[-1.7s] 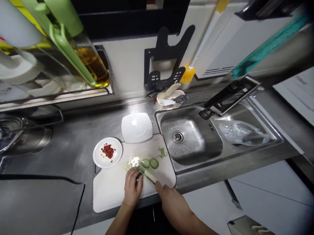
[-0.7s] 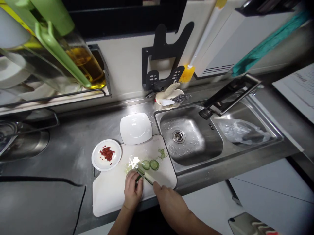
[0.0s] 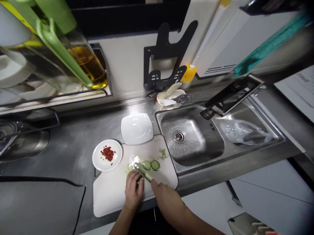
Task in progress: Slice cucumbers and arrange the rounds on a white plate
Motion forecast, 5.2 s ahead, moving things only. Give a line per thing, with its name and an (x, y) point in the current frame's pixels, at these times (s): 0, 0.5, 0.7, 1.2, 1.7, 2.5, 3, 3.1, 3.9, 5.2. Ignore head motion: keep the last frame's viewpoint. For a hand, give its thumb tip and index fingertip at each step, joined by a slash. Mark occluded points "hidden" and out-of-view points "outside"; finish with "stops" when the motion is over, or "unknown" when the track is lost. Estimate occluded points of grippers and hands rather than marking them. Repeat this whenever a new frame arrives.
kitchen knife with black handle: (147, 176) (143, 171) (143, 171) (151, 167) (151, 173) (165, 181) (161, 183) (156, 179) (152, 181) (151, 185)
left hand: (140, 179)/(141, 174) (140, 179)/(141, 174) (140, 179)/(141, 174) (140, 179)/(141, 173) (140, 179)/(141, 174) (154, 167)/(151, 162) (139, 179)/(136, 175) (140, 182)/(140, 177) (138, 180)/(139, 175) (137, 180)/(137, 174)
right hand: (161, 188)/(155, 187) (156, 183)/(151, 179) (156, 182)/(150, 179) (167, 184)/(157, 174) (168, 186)/(159, 178) (180, 190)/(170, 184) (175, 194)/(169, 193) (170, 193)/(164, 189) (169, 196)/(158, 189) (168, 199)/(158, 190)

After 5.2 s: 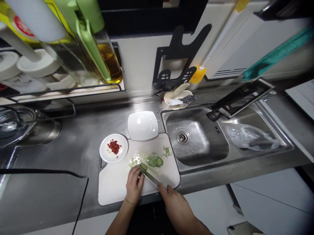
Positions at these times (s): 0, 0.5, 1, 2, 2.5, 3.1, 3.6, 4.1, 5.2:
kitchen knife with black handle: (155, 180) (153, 180) (151, 177) (146, 170) (144, 168) (148, 173) (153, 177) (158, 186) (154, 178)
dark green cucumber end piece: (140, 172) (140, 173) (140, 173) (140, 173) (140, 173) (109, 169) (107, 171) stops
thin cucumber round: (144, 166) (143, 167) (143, 167) (143, 166) (143, 166) (143, 170) (147, 174) (146, 177) (139, 166)
left hand: (141, 174)/(141, 169) (141, 174)/(142, 169) (141, 174)/(141, 169) (142, 174)/(142, 169) (142, 174)/(142, 169) (109, 173)/(106, 168) (128, 176)/(123, 166) (147, 174)/(146, 174) (138, 168)/(137, 161)
right hand: (171, 194)/(160, 186) (169, 192)/(160, 186) (167, 189)/(158, 185) (160, 180)/(153, 179) (156, 177)/(150, 173) (162, 181)/(155, 176) (166, 184)/(158, 178) (174, 192)/(164, 185) (169, 190)/(160, 179)

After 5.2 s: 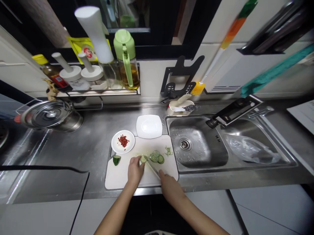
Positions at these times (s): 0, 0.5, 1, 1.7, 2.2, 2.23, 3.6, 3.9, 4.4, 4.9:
kitchen knife with black handle: (155, 170) (153, 169) (151, 168) (158, 176) (158, 174) (158, 174) (161, 175) (162, 175) (156, 172) (154, 172)
thin cucumber round: (143, 159) (144, 159) (143, 159) (144, 160) (137, 157) stops
thin cucumber round: hidden hidden hidden hidden hidden hidden (152, 157) (147, 163) (145, 163) (144, 163)
left hand: (142, 162)/(141, 156) (142, 162)/(141, 156) (142, 162)/(141, 156) (142, 158)/(142, 159) (133, 155)/(134, 156) (133, 155)/(134, 155) (149, 157)/(150, 156) (143, 164)/(145, 163) (141, 163)/(142, 164) (140, 162)/(142, 163)

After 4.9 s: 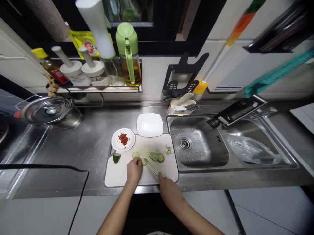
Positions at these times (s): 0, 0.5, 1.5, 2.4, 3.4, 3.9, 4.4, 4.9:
kitchen knife with black handle: (154, 171) (152, 171) (159, 177) (160, 178) (160, 178) (159, 177) (157, 174) (154, 173)
thin cucumber round: (144, 161) (144, 161) (145, 161) (136, 155) stops
thin cucumber round: hidden hidden hidden hidden (153, 156) (148, 161) (146, 163) (147, 163)
left hand: (140, 161)/(142, 161) (140, 160)/(141, 161) (142, 161)/(143, 162) (133, 153)/(133, 153) (152, 157)/(155, 154) (145, 160)/(146, 160) (142, 162)/(144, 164) (142, 162)/(144, 164)
right hand: (166, 182)/(160, 174) (164, 181)/(158, 178) (177, 195)/(166, 184) (178, 196)/(166, 184) (176, 194)/(166, 183) (176, 195)/(166, 184) (171, 190)/(163, 178) (167, 188)/(160, 177)

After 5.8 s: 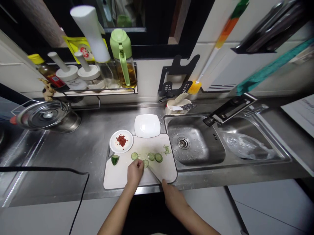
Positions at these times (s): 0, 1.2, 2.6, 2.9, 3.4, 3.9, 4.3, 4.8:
thin cucumber round: (146, 163) (135, 156) (135, 156) (135, 156) (135, 156) (135, 156) (135, 156) hidden
thin cucumber round: (152, 157) (151, 157) (147, 163) (147, 163) (147, 163) (148, 163) (147, 162) (135, 155)
left hand: (141, 163)/(143, 165) (148, 157)/(148, 153) (142, 162)/(145, 162) (142, 162)/(144, 162) (142, 162)/(145, 162) (143, 162)/(145, 163) (144, 161)/(144, 164) (131, 155)/(131, 156)
right hand: (172, 192)/(163, 181) (174, 193)/(164, 181) (168, 185)/(161, 178) (167, 185)/(160, 176) (166, 183)/(159, 176) (171, 190)/(163, 180) (176, 194)/(167, 182) (177, 195)/(167, 182)

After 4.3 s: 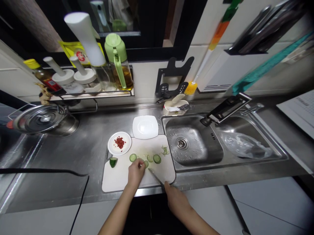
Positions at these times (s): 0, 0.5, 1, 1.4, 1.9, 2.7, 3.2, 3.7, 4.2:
kitchen knife with black handle: (158, 178) (159, 178) (159, 177) (159, 178) (160, 178) (159, 177) (155, 173) stops
thin cucumber round: (146, 164) (133, 157) stops
thin cucumber round: (150, 158) (150, 158) (150, 158) hidden hidden (146, 164) stops
left hand: (143, 163)/(143, 166) (129, 157)/(130, 158) (139, 156)/(139, 153) (155, 159)/(157, 156) (155, 159)/(157, 157) (142, 163)/(143, 164) stops
right hand: (175, 195)/(165, 183) (176, 196)/(166, 183) (175, 194)/(166, 183) (175, 195)/(165, 183) (175, 195)/(165, 183) (176, 195)/(166, 184) (168, 186)/(161, 177) (166, 185)/(159, 176) (167, 189)/(160, 178)

